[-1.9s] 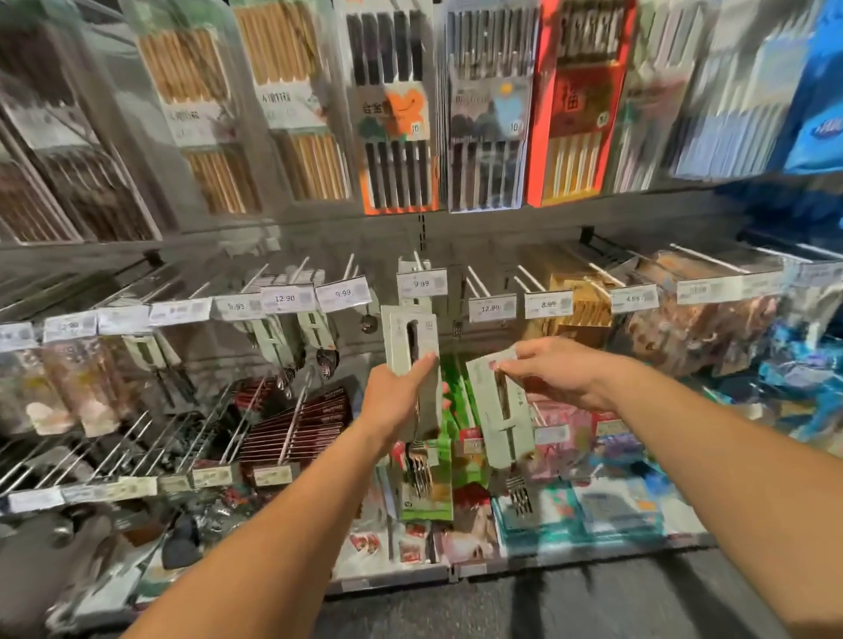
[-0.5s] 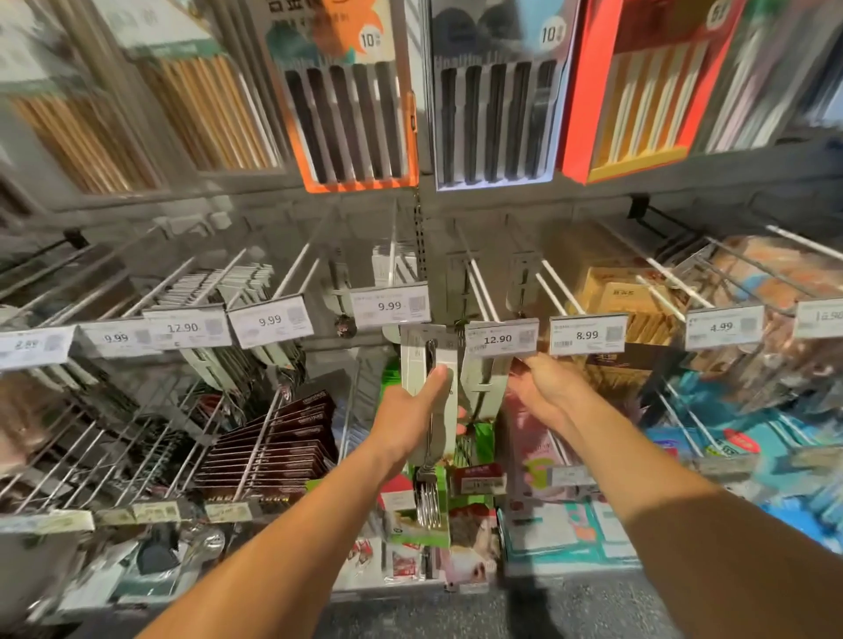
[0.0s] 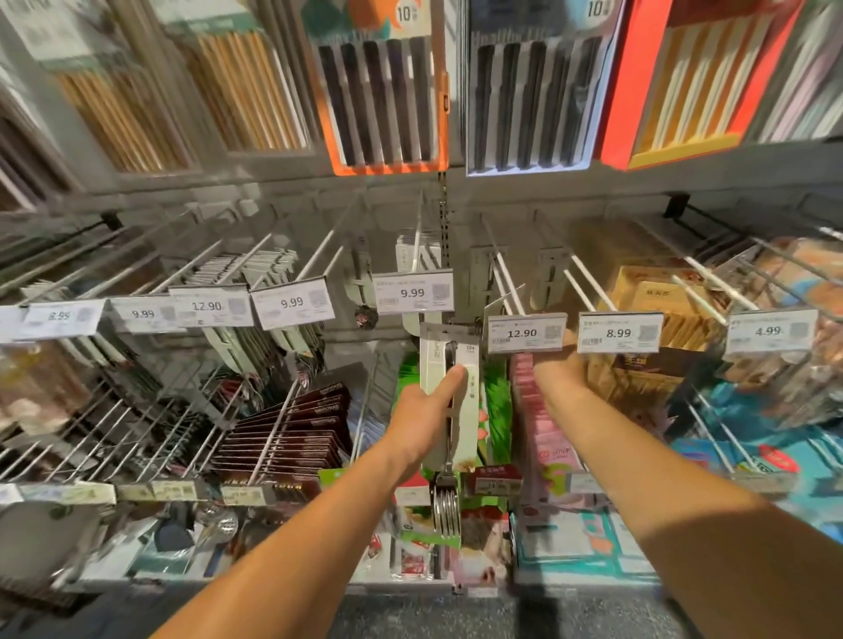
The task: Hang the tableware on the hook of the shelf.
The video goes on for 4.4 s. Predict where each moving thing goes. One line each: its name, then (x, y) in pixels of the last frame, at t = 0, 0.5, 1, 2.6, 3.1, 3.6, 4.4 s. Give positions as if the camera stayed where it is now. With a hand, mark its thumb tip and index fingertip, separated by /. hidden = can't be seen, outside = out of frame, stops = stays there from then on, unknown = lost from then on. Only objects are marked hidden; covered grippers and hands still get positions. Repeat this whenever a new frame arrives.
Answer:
bunch of carded forks: (449, 408) (470, 407) (498, 415) (436, 366) (450, 375) (503, 396) (513, 370)
left hand: (466, 362)/(467, 392) (462, 356)/(467, 383) (505, 415)/(503, 396) (477, 369)/(471, 374) (482, 385)/(480, 388) (523, 394)/(516, 389) (490, 346)/(503, 345)
right hand: (532, 364)/(555, 353) (508, 368)/(509, 362) (503, 391)/(501, 373) (521, 324)/(514, 313) (535, 347)/(525, 338) (515, 367)/(517, 347) (532, 339)/(530, 329)

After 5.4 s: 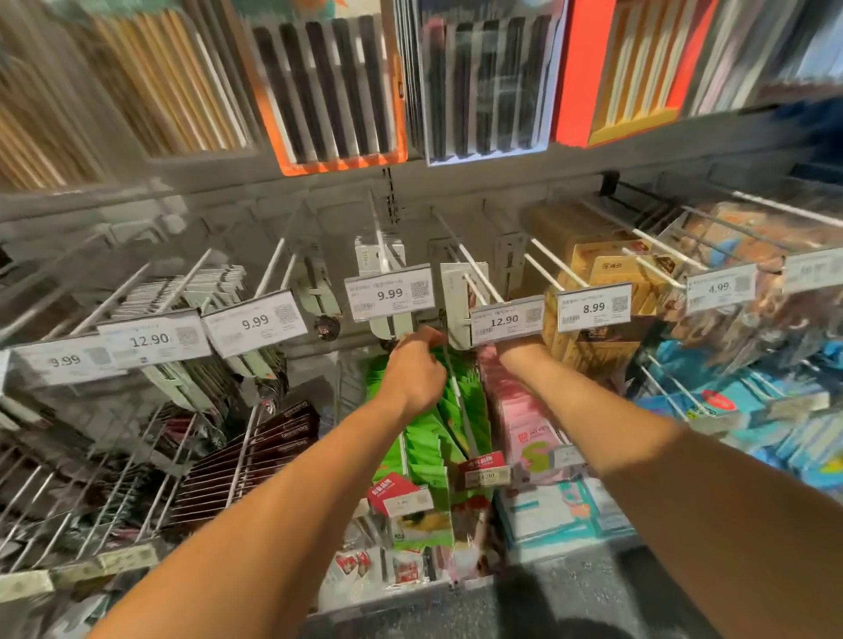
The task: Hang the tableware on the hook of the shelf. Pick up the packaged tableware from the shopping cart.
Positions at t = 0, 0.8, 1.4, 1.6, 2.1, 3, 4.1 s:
bunch of carded forks: (465, 300) (478, 318) stops
left hand: (424, 359)/(444, 337) (719, 460)/(716, 469) outside unknown
right hand: (501, 343)/(506, 348) (760, 451)/(741, 460) unknown

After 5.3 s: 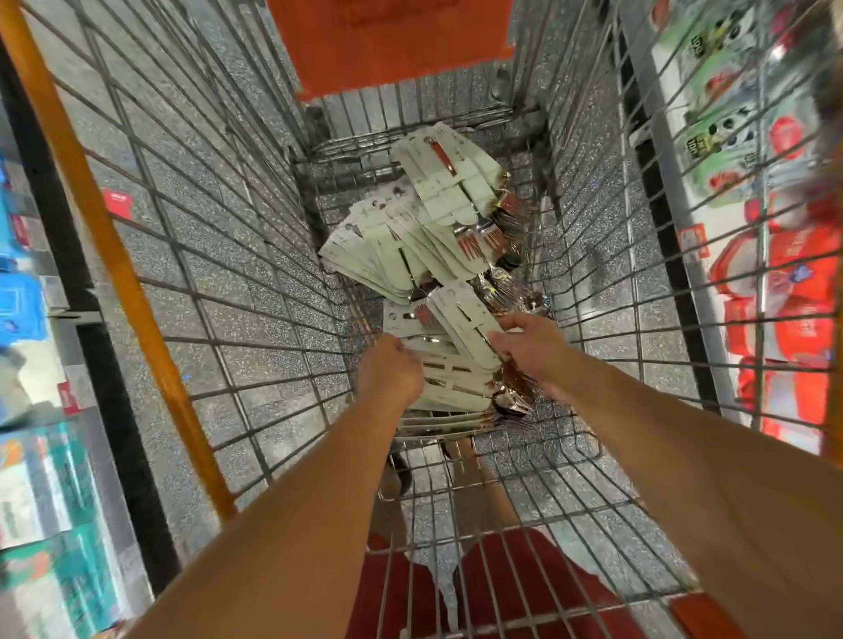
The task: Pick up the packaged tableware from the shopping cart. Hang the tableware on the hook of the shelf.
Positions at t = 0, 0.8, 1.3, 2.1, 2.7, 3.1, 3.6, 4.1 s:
bunch of carded small forks: (468, 329) (437, 233) (259, 79) hidden hidden hidden hidden hidden
left hand: (414, 355)/(408, 352) (413, 166)/(451, 205) unknown
right hand: (489, 336)/(489, 332) (463, 242)/(449, 240) unknown

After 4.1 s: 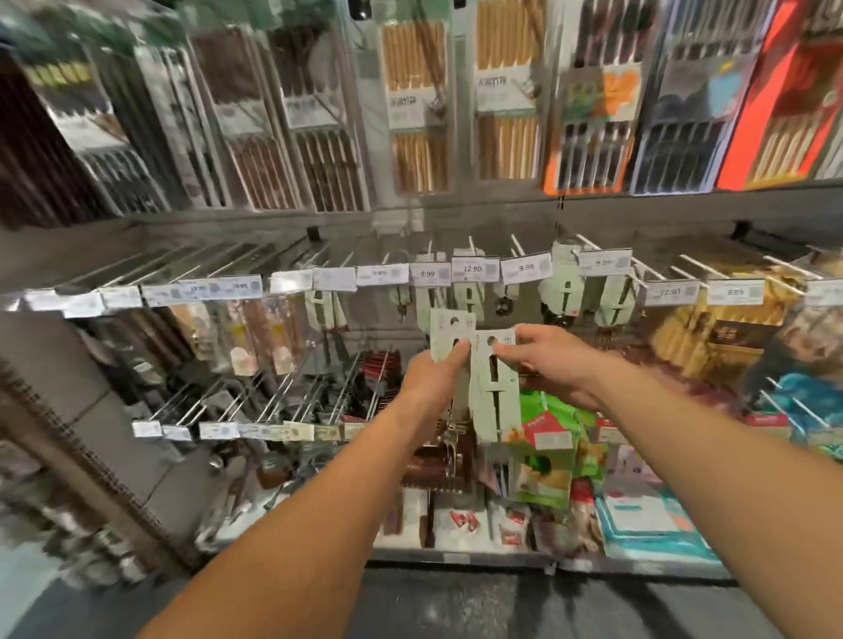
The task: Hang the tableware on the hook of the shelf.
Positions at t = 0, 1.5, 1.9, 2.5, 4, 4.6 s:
bunch of carded small forks: (477, 379) (351, 335) (347, 329) (357, 323) (371, 304) (375, 305)
left hand: (464, 339)/(467, 344) (374, 335)/(376, 347) (372, 334)/(373, 335) (358, 310)/(369, 327) (374, 294)/(378, 318) (370, 299)/(371, 321)

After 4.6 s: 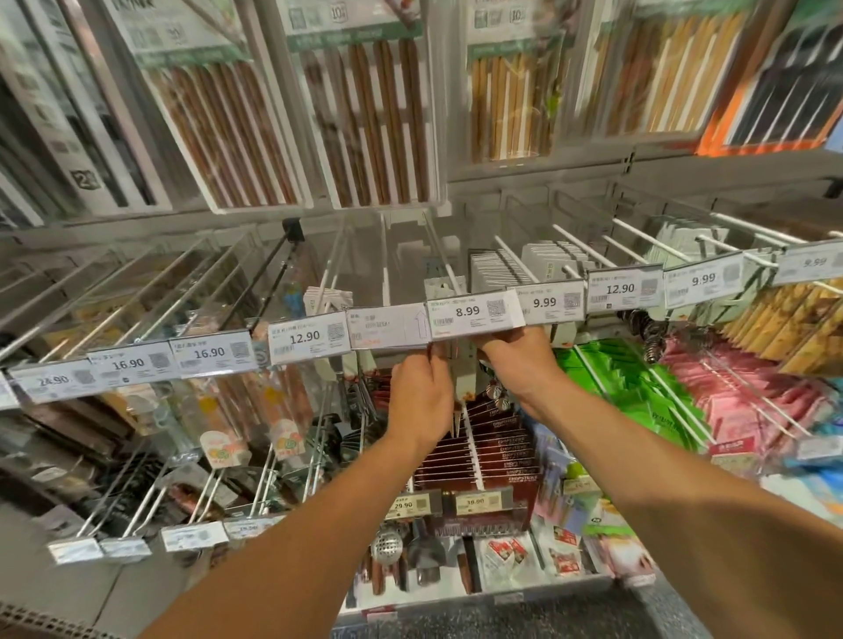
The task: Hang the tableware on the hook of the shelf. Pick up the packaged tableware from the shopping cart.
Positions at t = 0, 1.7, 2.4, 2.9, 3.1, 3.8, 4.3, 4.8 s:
bunch of carded small forks: (460, 362) (432, 290) (473, 282) hidden hidden hidden hidden hidden
left hand: (435, 344)/(447, 383) (428, 365)/(432, 374) (622, 401)/(619, 410) outside outside unknown
right hand: (469, 338)/(468, 311) (446, 345)/(453, 351) (648, 405)/(648, 411) outside outside unknown

